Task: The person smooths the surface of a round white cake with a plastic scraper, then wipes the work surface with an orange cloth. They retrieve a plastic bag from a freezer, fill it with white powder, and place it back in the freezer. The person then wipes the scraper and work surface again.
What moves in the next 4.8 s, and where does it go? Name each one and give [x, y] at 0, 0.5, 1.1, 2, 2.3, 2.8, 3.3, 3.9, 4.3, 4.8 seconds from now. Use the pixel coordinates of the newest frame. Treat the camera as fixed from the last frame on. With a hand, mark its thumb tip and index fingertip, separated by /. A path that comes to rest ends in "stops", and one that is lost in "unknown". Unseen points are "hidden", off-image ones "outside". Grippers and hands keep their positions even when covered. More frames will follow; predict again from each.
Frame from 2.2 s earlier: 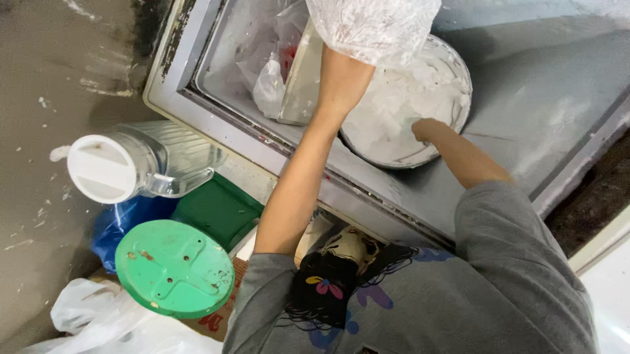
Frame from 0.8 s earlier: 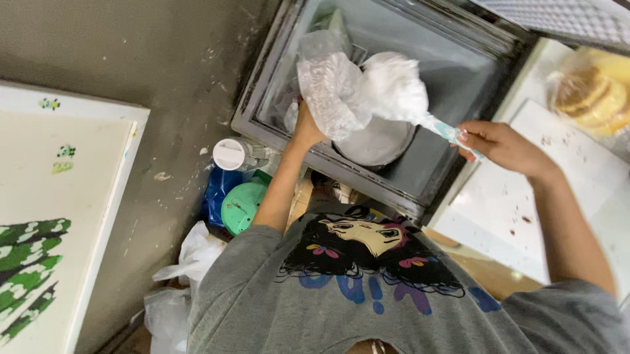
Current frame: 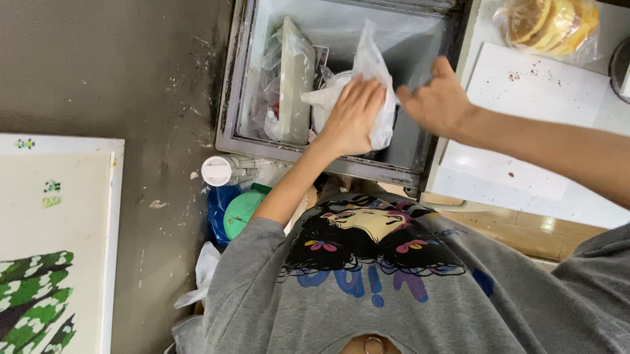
large clear piping bag of white cream: [362, 96] [377, 63] [266, 101] [263, 212] [267, 216] [271, 173] [276, 165] [294, 178] [420, 239] outside
light blue spatula: [396, 97] [388, 60] [389, 70] [329, 99] [315, 106] [335, 101] [358, 106] hidden hidden hidden
flat beige tray lid: [295, 81] [295, 81] [295, 81] [290, 75] [326, 81] [360, 102] [360, 102] hidden hidden hidden
white chest freezer lid: outside outside outside outside outside outside [372, 1] [393, 96] [530, 301] [530, 301]
left hand: [368, 131]/[381, 91] [374, 76]/[373, 53] [267, 118]/[258, 109] [270, 213]/[258, 206] [278, 214]/[266, 208] [286, 181]/[276, 170] [298, 163]/[290, 151] [320, 181]/[321, 165] [424, 256]/[433, 246] outside
right hand: [423, 108]/[413, 98] [428, 50]/[424, 38] [442, 62]/[438, 47] [292, 109]/[277, 103] [326, 116]/[326, 116] [375, 110]/[361, 95] unknown

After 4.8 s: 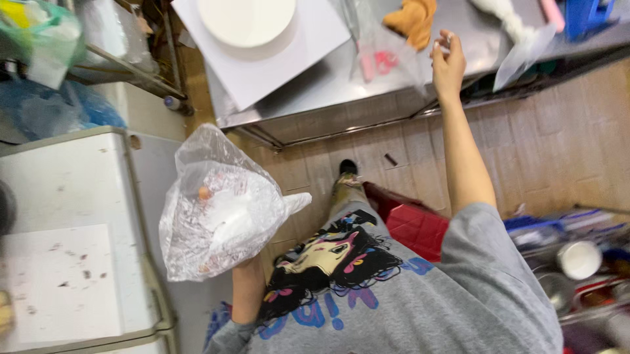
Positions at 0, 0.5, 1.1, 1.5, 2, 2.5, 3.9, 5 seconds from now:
large clear piping bag of white cream: [226, 211] [271, 155] [316, 129] [305, 136] [303, 133] [278, 151] [367, 31] [371, 67]
small orange cloth: [411, 20] [414, 16] [427, 13] [438, 10] outside outside stops
small piping bag of white cream: [510, 25] [510, 25] [510, 25] [510, 25] [510, 25] [510, 25] [510, 25] [527, 20]
left hand: [251, 242]/[247, 229] [294, 176]/[280, 160] [318, 145]/[305, 129] [310, 150]/[297, 135] [312, 154]/[300, 140] [292, 148]/[277, 138] [348, 59]/[340, 36] [351, 84]/[341, 65]
right hand: [437, 45]/[441, 33] [411, 30]/[420, 6] [425, 14]/[431, 20] [421, 34]/[433, 24] [408, 35]/[414, 10] outside outside [545, 24]/[536, 20]

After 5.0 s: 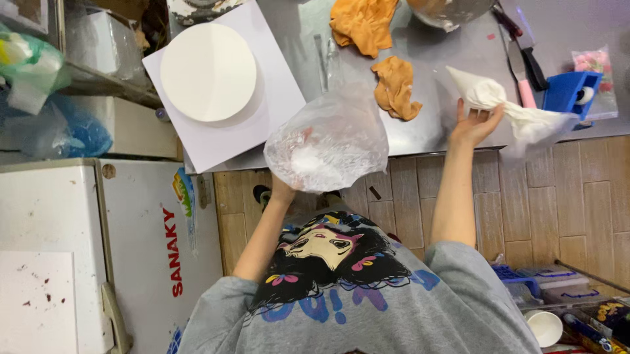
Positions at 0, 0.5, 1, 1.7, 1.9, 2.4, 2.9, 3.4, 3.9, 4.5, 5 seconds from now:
large clear piping bag of white cream: [327, 146] [345, 129] [336, 143] [337, 129] [338, 124] [374, 114] [350, 128] [372, 124] [360, 133] [358, 130] [344, 130]
small piping bag of white cream: [492, 98] [487, 111] [384, 130] [479, 91] [451, 77] [430, 109] stops
left hand: [306, 162]/[299, 141] [340, 170]/[325, 128] [342, 191]/[330, 128] [327, 161]/[314, 136] [313, 151]/[314, 135] [314, 145]/[268, 95] [336, 143]/[339, 146] [328, 147]/[320, 141] [305, 111]/[317, 108] [342, 139]/[333, 122] [339, 138]/[311, 111]
right hand: [508, 106]/[504, 95] [537, 111]/[522, 108] [427, 114]/[402, 133] [520, 80]/[491, 73] [474, 95]/[460, 77] [349, 152]/[355, 128] [336, 161]/[334, 131] [368, 137]/[383, 107] [380, 142]/[385, 110] [388, 132]/[384, 126] [356, 131]/[352, 123]

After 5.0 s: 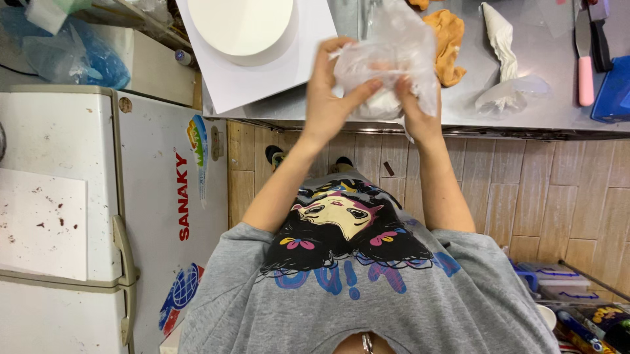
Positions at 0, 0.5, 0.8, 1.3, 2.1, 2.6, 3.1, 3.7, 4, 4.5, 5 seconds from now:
large clear piping bag of white cream: [386, 79] [401, 84] [425, 93] [424, 108] [486, 124] [474, 95] [469, 86] [484, 102] [459, 104] [455, 112] [424, 115]
small orange cloth: [446, 47] [446, 47] [446, 47] [446, 47] [447, 43] [451, 49] [446, 50] [439, 68] [436, 54] stops
left hand: [381, 85]/[355, 47] [379, 78]/[374, 25] [322, 76]/[325, 62] [413, 138]/[413, 112] [439, 57]/[433, 68] [447, 48]/[452, 41] [449, 32]/[451, 27] [469, 33]/[461, 35] [451, 61]/[434, 59] [389, 99]/[399, 112] [355, 144]/[353, 131]
right hand: [398, 83]/[392, 75] [416, 80]/[398, 69] [532, 58]/[492, 86] [487, 103]/[463, 89] [539, 152]/[519, 143] [519, 121]/[501, 114] [508, 104]/[493, 90] [512, 127]/[495, 107] [496, 117]/[472, 101] [569, 94]/[510, 118] [514, 74]/[483, 109]

